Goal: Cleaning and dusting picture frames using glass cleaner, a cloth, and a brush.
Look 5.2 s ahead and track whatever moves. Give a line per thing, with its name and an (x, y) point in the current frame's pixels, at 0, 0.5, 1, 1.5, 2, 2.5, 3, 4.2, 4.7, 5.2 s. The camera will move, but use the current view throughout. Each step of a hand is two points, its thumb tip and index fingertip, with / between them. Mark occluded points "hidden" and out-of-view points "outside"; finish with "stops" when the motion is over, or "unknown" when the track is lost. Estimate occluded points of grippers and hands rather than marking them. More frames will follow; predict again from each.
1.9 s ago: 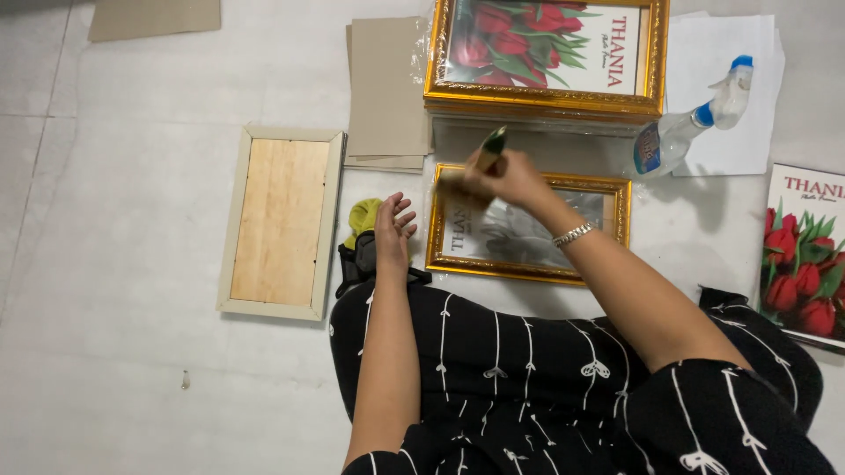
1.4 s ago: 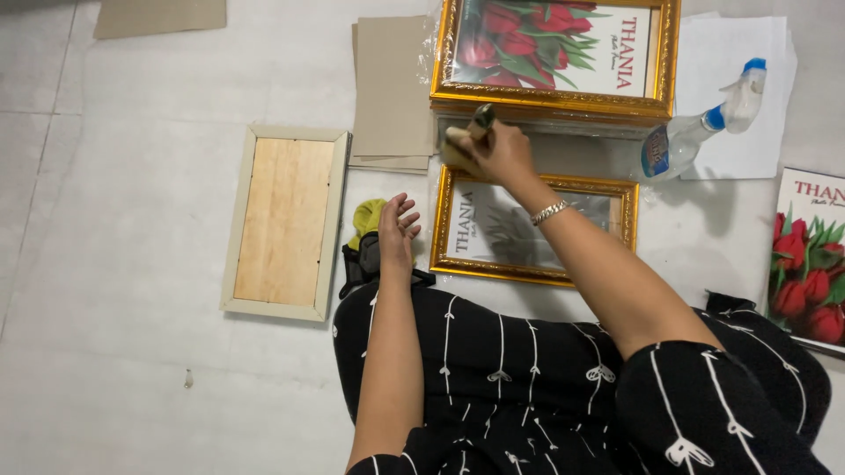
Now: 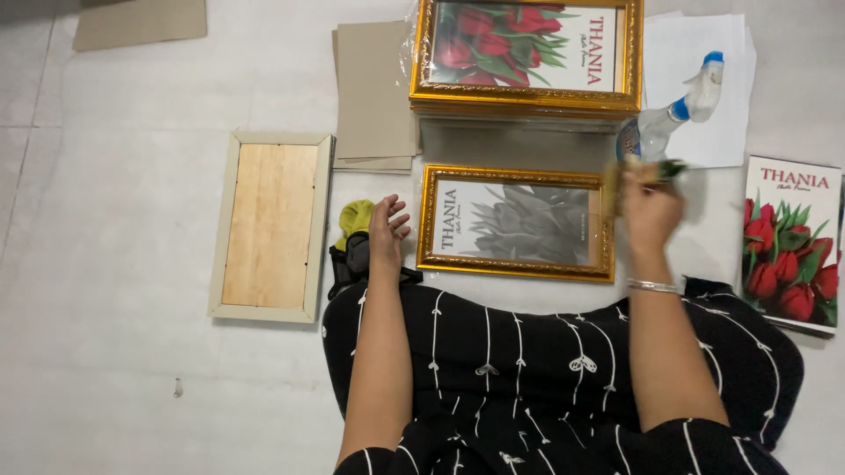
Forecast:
wooden paintbrush with green-tipped handle: (636, 179) (508, 197) (539, 206) (577, 214) (464, 224) (615, 235) (448, 240) (560, 209) (554, 173) (530, 151)
right hand: (624, 179)/(639, 178) (507, 198)/(516, 189) (534, 200)/(541, 209) (574, 216)/(583, 213) (454, 223)/(463, 212) (610, 240)/(622, 237) (445, 242)/(451, 227) (561, 208)/(559, 200) (546, 169)/(552, 164) (526, 163)/(538, 147)

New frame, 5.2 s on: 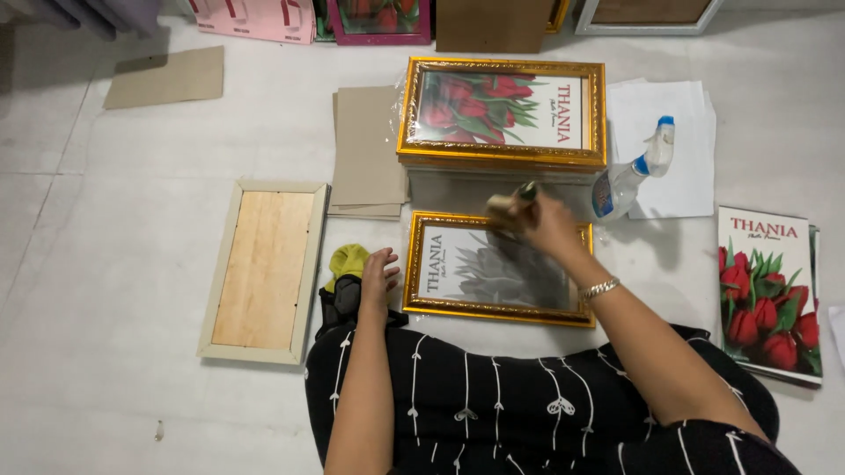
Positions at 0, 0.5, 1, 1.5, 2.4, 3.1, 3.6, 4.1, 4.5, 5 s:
wooden paintbrush with green-tipped handle: (512, 206) (490, 195) (467, 201) (437, 265) (438, 186) (621, 231) (436, 248) (503, 258) (574, 271) (417, 273)
left hand: (385, 251)/(390, 250) (385, 253)/(392, 252) (384, 253)/(392, 251) (380, 251)/(393, 253) (375, 247)/(391, 251) (374, 242)/(388, 248) (372, 241)/(386, 246) (366, 239)/(385, 245) (367, 238)/(385, 244) (353, 239)/(378, 241)
right hand: (508, 217)/(519, 203) (489, 203)/(493, 190) (466, 209)/(471, 195) (435, 263)/(437, 257) (432, 198)/(443, 182) (612, 232)/(632, 229) (437, 255)/(431, 244) (492, 261)/(501, 260) (565, 269)/(581, 271) (409, 275)/(418, 266)

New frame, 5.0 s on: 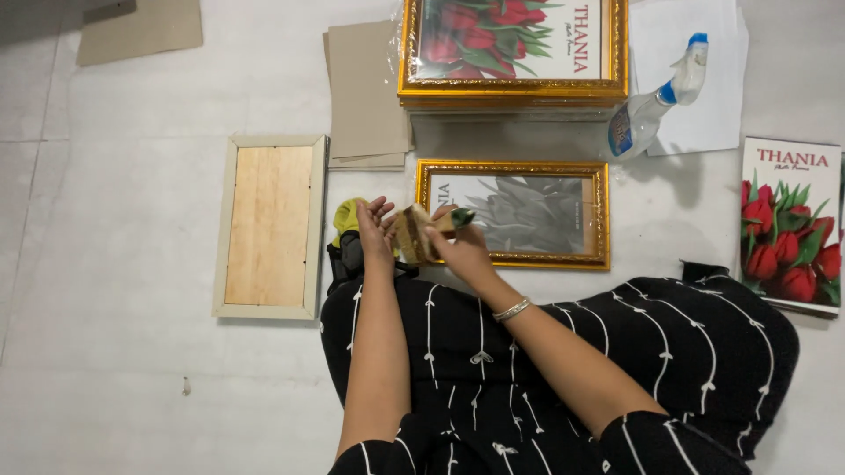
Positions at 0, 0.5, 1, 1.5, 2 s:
wooden paintbrush with green-tipped handle: (429, 228) (640, 222) (664, 178) (645, 197) (634, 207)
left hand: (358, 198)/(384, 197) (358, 196)/(384, 198) (360, 197)/(383, 198) (389, 203)/(390, 208) (398, 215)/(394, 215)
right hand: (422, 232)/(430, 221) (633, 222)/(646, 213) (652, 187)/(657, 171) (641, 217)/(630, 205) (638, 79)/(688, 63)

